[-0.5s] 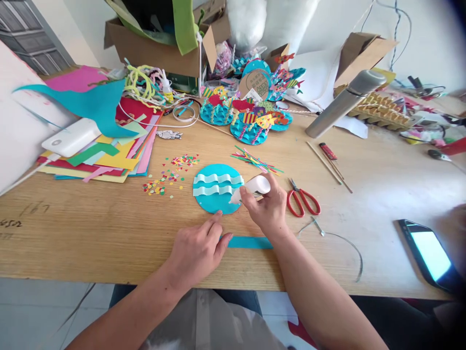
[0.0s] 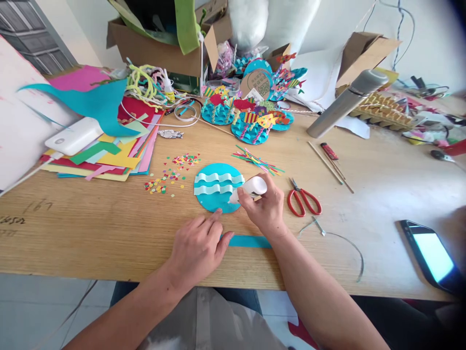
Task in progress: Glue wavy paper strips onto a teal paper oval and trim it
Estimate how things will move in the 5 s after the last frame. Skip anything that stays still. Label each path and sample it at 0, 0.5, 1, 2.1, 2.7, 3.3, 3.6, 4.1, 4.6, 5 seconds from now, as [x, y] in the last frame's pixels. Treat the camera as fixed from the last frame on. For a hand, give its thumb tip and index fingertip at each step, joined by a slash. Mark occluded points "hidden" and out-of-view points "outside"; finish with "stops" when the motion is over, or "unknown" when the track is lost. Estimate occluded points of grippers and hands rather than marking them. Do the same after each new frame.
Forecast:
white glue bottle: [250, 189] [249, 188] [250, 189] [245, 187] [234, 189] [234, 189] [234, 189] [245, 183] [234, 189] [251, 179]
right hand: [238, 188]/[251, 192] [237, 189]/[250, 191] [237, 188]/[250, 190] [236, 185]/[246, 189] [222, 190]/[235, 191] [222, 189]/[235, 191] [222, 190]/[235, 191] [238, 179]/[247, 185] [223, 189]/[235, 190] [252, 173]/[254, 179]

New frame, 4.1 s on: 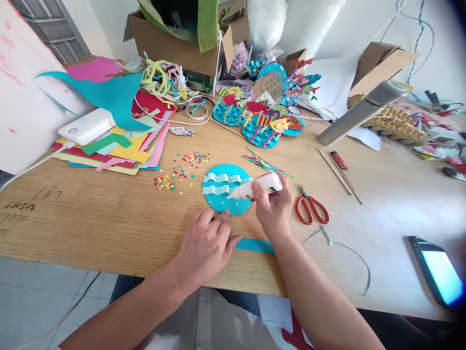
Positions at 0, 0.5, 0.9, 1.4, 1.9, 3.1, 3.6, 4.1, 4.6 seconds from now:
white glue bottle: [258, 186] [247, 191] [265, 183] [280, 172] [251, 152] [292, 198] [280, 162] [276, 168] [290, 191]
left hand: [238, 236]/[228, 233] [237, 235]/[228, 235] [238, 236]/[228, 235] [240, 235]/[234, 229] [244, 236]/[232, 230] [231, 190]/[206, 161] [254, 243]/[245, 218] [244, 236]/[233, 218] [227, 221]/[219, 209]
right hand: [252, 181]/[259, 189] [235, 191]/[247, 192] [268, 176]/[268, 183] [301, 160]/[293, 167] [254, 137]/[254, 144] [306, 185]/[298, 192] [292, 150]/[288, 158] [285, 151]/[278, 161] [302, 174]/[292, 182]

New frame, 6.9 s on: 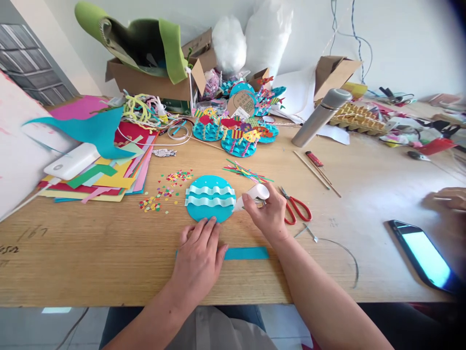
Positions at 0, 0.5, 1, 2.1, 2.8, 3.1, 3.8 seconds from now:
white glue bottle: [253, 195] [250, 198] [245, 199] [203, 197] stops
left hand: [225, 242]/[222, 226] [225, 241]/[223, 226] [223, 241]/[222, 228] [213, 241]/[207, 243] stops
right hand: [243, 194]/[256, 199] [239, 198]/[251, 201] [235, 197]/[247, 201] [192, 199]/[205, 201] stops

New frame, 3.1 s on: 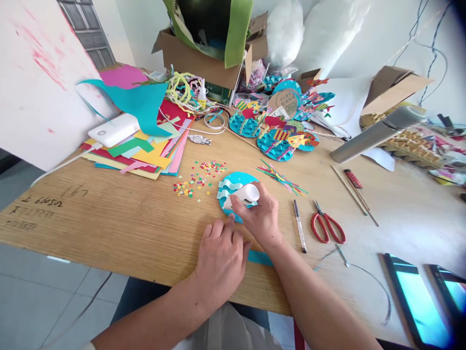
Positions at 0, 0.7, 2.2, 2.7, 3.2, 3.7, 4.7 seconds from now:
white glue bottle: [244, 195] [245, 196] [297, 210] stops
left hand: [243, 241]/[239, 241] [245, 242]/[239, 243] [258, 250]/[254, 235] [257, 250]/[250, 239] [257, 250]/[251, 241] [256, 250]/[249, 243] [256, 250]/[249, 244]
right hand: [232, 195]/[245, 198] [234, 195]/[246, 199] [289, 204]/[298, 214] [287, 206]/[298, 215] [286, 207]/[296, 213] stops

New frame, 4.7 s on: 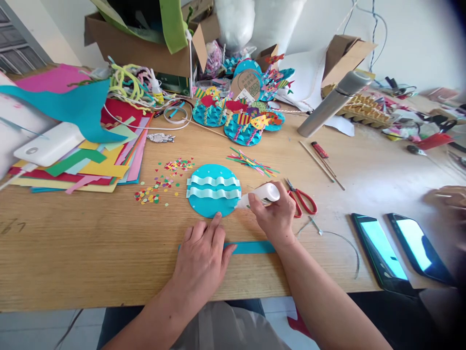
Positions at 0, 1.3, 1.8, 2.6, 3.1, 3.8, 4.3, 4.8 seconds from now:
white glue bottle: [260, 195] [253, 184] [245, 191] [244, 192] [243, 192] [249, 189] [238, 183] [224, 189]
left hand: [231, 243]/[224, 238] [231, 242]/[225, 236] [229, 241]/[223, 241] [228, 241]/[223, 241] [229, 241]/[223, 241] [228, 241]/[223, 240] [228, 241]/[221, 244] [224, 239]/[218, 245]
right hand: [249, 194]/[262, 197] [247, 177]/[258, 187] [234, 188]/[249, 195] [232, 189]/[247, 194] [230, 190]/[246, 195] [240, 184]/[253, 193] [228, 179]/[244, 188] [213, 189]/[230, 194]

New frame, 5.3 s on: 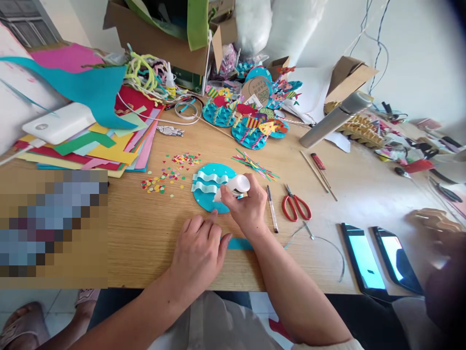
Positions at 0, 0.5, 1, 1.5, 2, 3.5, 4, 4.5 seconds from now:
white glue bottle: [233, 188] [230, 188] [237, 185] [230, 187] [261, 174] [273, 131] [228, 144] [231, 143]
left hand: [227, 234]/[219, 240] [227, 233]/[217, 239] [227, 234]/[219, 240] [227, 234]/[219, 239] [234, 240]/[227, 246] [234, 252]/[231, 265] [233, 258]/[228, 272] [221, 235]/[211, 243]
right hand: [222, 185]/[235, 190] [218, 186]/[232, 190] [230, 179]/[241, 189] [220, 186]/[234, 192] [276, 161]/[267, 173] [282, 135]/[277, 135] [229, 147]/[233, 143] [227, 148]/[221, 158]

